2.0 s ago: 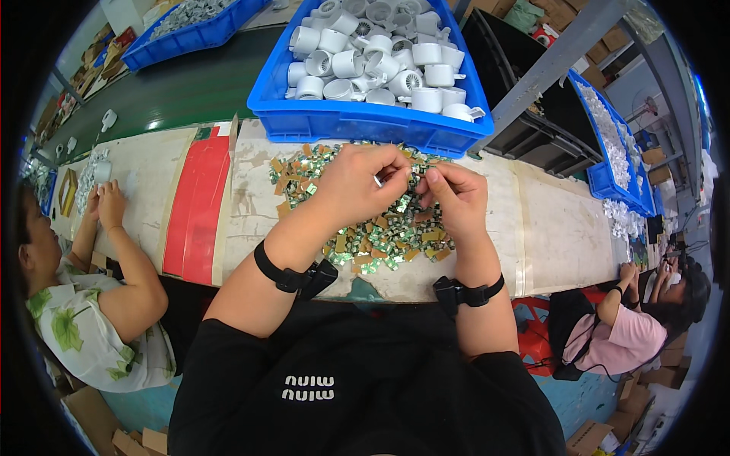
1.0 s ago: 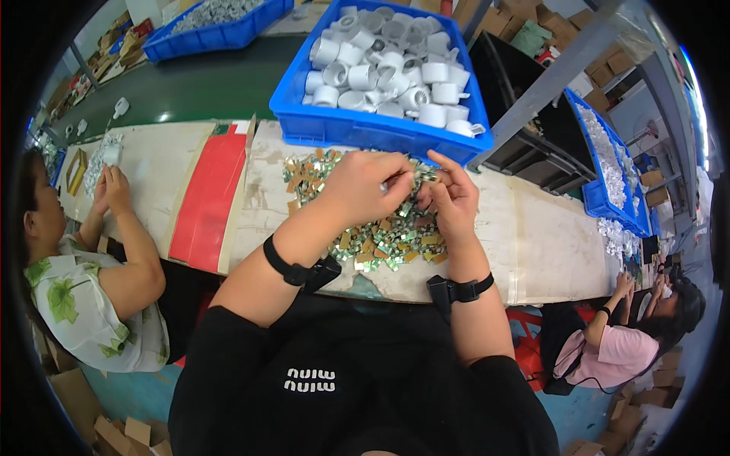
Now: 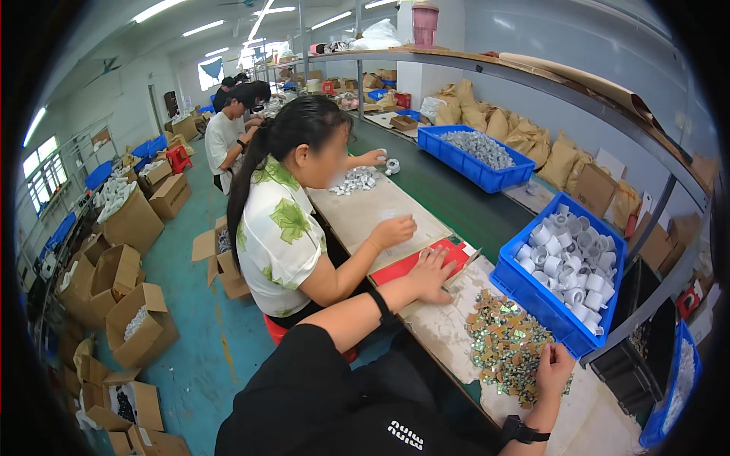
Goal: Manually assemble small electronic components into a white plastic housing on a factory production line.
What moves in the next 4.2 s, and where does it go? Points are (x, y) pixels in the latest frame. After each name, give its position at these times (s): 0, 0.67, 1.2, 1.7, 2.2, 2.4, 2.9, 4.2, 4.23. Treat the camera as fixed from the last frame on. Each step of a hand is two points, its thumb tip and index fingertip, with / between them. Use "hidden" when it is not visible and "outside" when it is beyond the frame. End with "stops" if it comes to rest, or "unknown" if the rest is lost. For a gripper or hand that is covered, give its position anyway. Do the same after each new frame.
white plastic housing: hidden hidden hidden hidden (536, 252) (538, 252) hidden (537, 276) (536, 276)
left hand: (449, 299)/(456, 262) (552, 287)/(535, 280) (553, 287)/(535, 280) (550, 281)/(539, 266) (550, 282)/(542, 267) (552, 282)/(544, 263) (551, 282)/(541, 269) (539, 288)/(542, 262) (538, 288)/(541, 262)
right hand: (548, 347)/(546, 353) (561, 343)/(558, 350) (564, 343)/(560, 350) (566, 344)/(561, 350) (565, 344)/(560, 352) (565, 344)/(561, 352) (565, 344)/(561, 353) (561, 355)/(557, 361) (561, 355)/(557, 361)

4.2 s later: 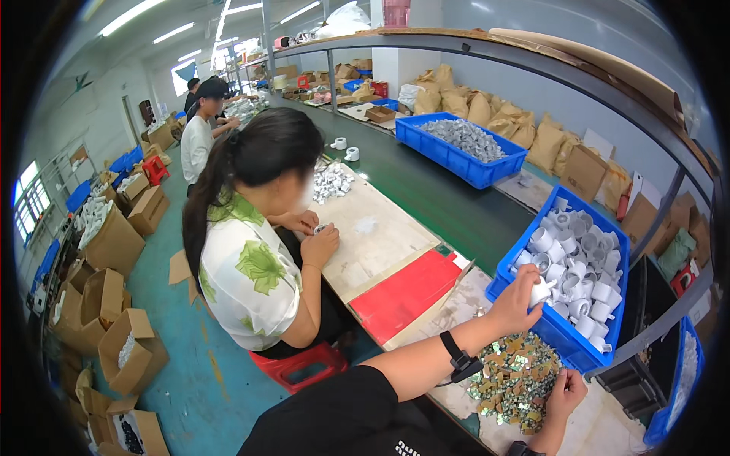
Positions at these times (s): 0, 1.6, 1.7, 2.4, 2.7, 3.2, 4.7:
white plastic housing: (538, 292) (539, 293) (535, 293) (523, 272) (536, 304) (560, 349) (542, 365)
left hand: (541, 305)/(545, 276) (545, 320)/(551, 293) (538, 314)/(543, 289) (523, 276)/(533, 259) (536, 298)/(543, 286) (547, 358)/(566, 334) (535, 376)/(564, 340)
right hand: (565, 371)/(561, 378) (564, 383)/(562, 389) (559, 376)/(557, 382) (615, 451)/(639, 437) (607, 434)/(620, 423) (558, 362)/(575, 346) (551, 374)/(570, 342)

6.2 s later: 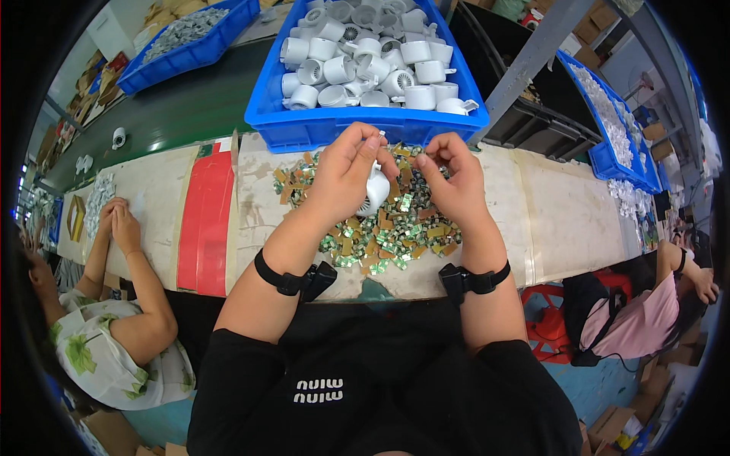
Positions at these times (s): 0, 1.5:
small green circuit board: (420, 154) (403, 174)
left hand: (380, 141)/(385, 144) (395, 174)/(392, 177)
right hand: (418, 161)/(424, 154) (407, 175)/(414, 178)

